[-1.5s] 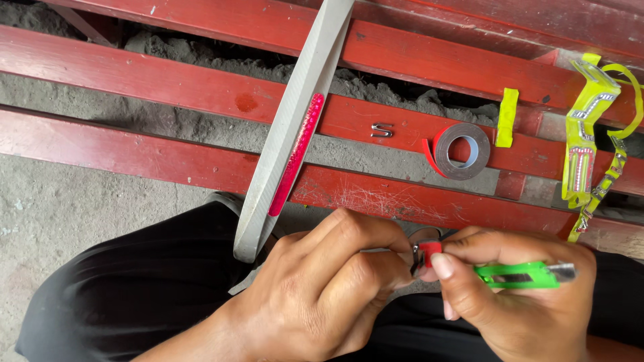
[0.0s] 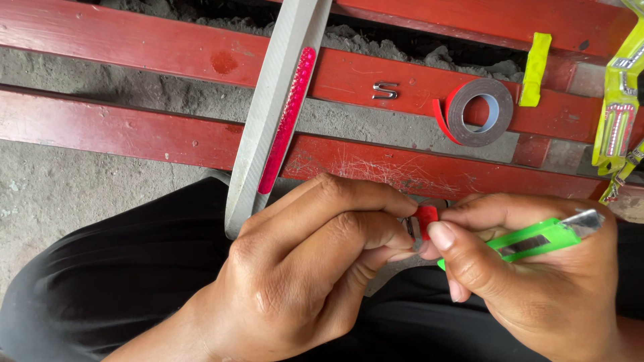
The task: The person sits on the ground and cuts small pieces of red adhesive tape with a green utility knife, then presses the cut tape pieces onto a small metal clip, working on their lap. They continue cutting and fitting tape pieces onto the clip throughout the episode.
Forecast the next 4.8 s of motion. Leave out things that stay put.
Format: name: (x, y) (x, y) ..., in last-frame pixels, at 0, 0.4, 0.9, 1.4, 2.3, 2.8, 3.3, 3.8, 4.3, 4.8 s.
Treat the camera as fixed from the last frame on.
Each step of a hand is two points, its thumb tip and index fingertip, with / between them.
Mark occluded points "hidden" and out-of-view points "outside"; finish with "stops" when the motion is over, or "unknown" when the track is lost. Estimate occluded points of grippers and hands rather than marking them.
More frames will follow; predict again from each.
green utility knife: (523, 243) (530, 244) (537, 242) (535, 241) (524, 240) (551, 262) (564, 289) (558, 286) (559, 263) (559, 282)
small metal clip with red tape: (424, 222) (430, 220) (436, 223) (436, 223) (421, 239) (442, 236) (450, 250) (448, 248) (450, 249) (444, 263)
left hand: (406, 248)/(396, 237) (400, 233)/(392, 227) (388, 234)/(376, 235) (379, 237)/(368, 237) (367, 242)/(389, 215) (425, 263)/(427, 241) (424, 281)/(430, 253) (427, 272)/(430, 251) (419, 267)/(433, 251) (420, 275)/(424, 274)
right hand: (444, 231)/(432, 230) (457, 237)/(445, 239) (464, 235)/(458, 238) (473, 240)/(469, 232) (451, 245)/(444, 249) (469, 247)/(469, 234) (465, 256)/(463, 252) (468, 253)/(466, 246) (475, 251)/(464, 255) (463, 272)/(463, 266)

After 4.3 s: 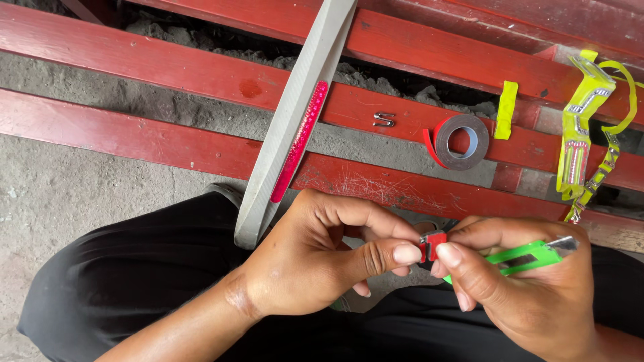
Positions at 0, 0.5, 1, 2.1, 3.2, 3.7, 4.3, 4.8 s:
green utility knife: (515, 260) (515, 274) (497, 283) (488, 268) (495, 250) (480, 260) (484, 283) (491, 270)
small metal clip with red tape: (432, 247) (427, 258) (407, 273) (404, 245) (422, 235) (401, 235) (407, 250) (414, 248)
left hand: (408, 255)/(419, 246) (409, 263)/(411, 266) (397, 279)/(396, 290) (394, 254)/(395, 243) (403, 242)/(395, 254) (396, 237)/(381, 246) (397, 250)/(385, 251) (392, 239)/(387, 254)
right hand: (452, 252)/(444, 256) (443, 268)/(442, 264) (424, 289)/(425, 290) (416, 257)/(417, 254) (440, 246)/(436, 252) (419, 255)/(412, 245) (417, 259)/(417, 247) (427, 253)/(427, 255)

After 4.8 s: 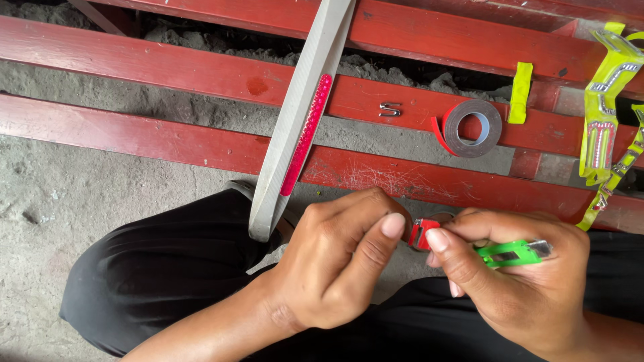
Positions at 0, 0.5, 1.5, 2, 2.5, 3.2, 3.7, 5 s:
left hand: (397, 224)/(395, 240) (413, 236)/(403, 248) (421, 248)/(405, 258) (418, 253)/(415, 254) (422, 234)/(410, 264) (425, 244)/(420, 258) (417, 237)/(408, 252) (409, 239)/(416, 254)
right hand: (438, 239)/(439, 241) (432, 237)/(429, 244) (442, 232)/(442, 231) (446, 235)/(447, 231) (443, 235)/(440, 236) (447, 239)/(441, 238) (444, 240)/(442, 244) (453, 241)/(447, 244)

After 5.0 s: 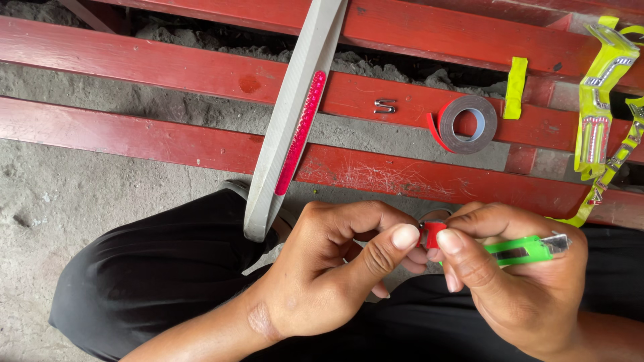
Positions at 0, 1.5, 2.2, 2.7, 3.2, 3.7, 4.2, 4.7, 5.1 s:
green utility knife: (508, 252) (486, 230) (492, 228) (503, 225) (503, 229) (483, 235) (473, 243) (489, 238) (498, 233)
small metal clip with red tape: (432, 235) (451, 236) (453, 239) (448, 234) (432, 235) (421, 243) (421, 252) (438, 247) (436, 239)
left hand: (407, 237)/(414, 251) (407, 264)/(401, 226) (410, 272)/(416, 245) (408, 269)/(414, 249) (399, 265)/(401, 253) (406, 276)/(399, 261) (409, 285)/(395, 278) (411, 289)/(410, 267) (408, 286)/(411, 258)
right hand: (450, 238)/(445, 240) (482, 247)/(440, 220) (492, 254)/(454, 214) (482, 238)/(451, 212) (462, 240)/(432, 219) (448, 245)/(414, 232) (445, 248)/(410, 245) (469, 243)/(426, 241) (473, 239)/(430, 225)

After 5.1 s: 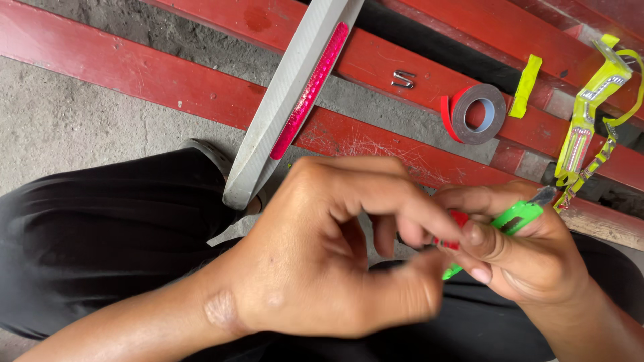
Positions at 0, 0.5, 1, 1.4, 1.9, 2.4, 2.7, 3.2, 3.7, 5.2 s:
green utility knife: (503, 226) (512, 221) (509, 220) (507, 223) (508, 217) (527, 219) (521, 260) (527, 263) (511, 267) (503, 202)
small metal clip with red tape: (454, 226) (439, 215) (441, 210) (436, 210) (442, 203) (427, 189) (436, 183) (436, 184) (429, 189) (427, 208)
left hand: (440, 272)/(451, 243) (424, 246)/(436, 190) (433, 241)/(441, 192) (432, 238)/(438, 196) (436, 228)/(447, 188) (434, 216)/(437, 181) (432, 214)/(429, 167) (428, 219)/(424, 173) (424, 227)/(422, 179) (419, 235)/(422, 205)
right hand: (480, 230)/(430, 212) (466, 216)/(449, 199) (464, 212)/(462, 209) (459, 213)/(460, 213) (468, 205)/(463, 201) (476, 202)/(467, 191) (450, 215)/(466, 188) (441, 214)/(465, 193) (430, 216)/(449, 193) (462, 212)/(456, 200)

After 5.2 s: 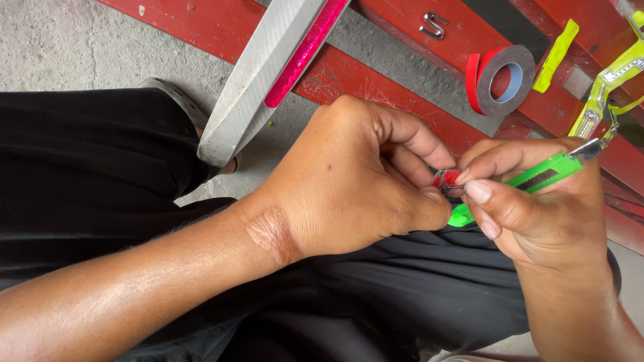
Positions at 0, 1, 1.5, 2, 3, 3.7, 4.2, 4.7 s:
green utility knife: (531, 180) (523, 179) (560, 193) (529, 212) (483, 202) (510, 197) (527, 200) (518, 204)
small metal clip with red tape: (447, 181) (437, 188) (435, 170) (425, 175) (415, 184) (417, 183) (431, 185) (423, 191)
left hand: (441, 210)/(446, 176) (427, 219)/(434, 184) (425, 199)/(432, 167) (415, 205)/(422, 177) (415, 201)/(400, 214) (415, 202)/(398, 217) (428, 206)/(408, 219) (414, 209)/(407, 215)
right hand: (481, 188)/(476, 175) (476, 188)/(471, 181) (470, 200)/(476, 143) (437, 181)/(448, 161) (438, 178)/(442, 177) (452, 176)/(454, 179) (503, 162)/(455, 172) (416, 223)/(440, 166)

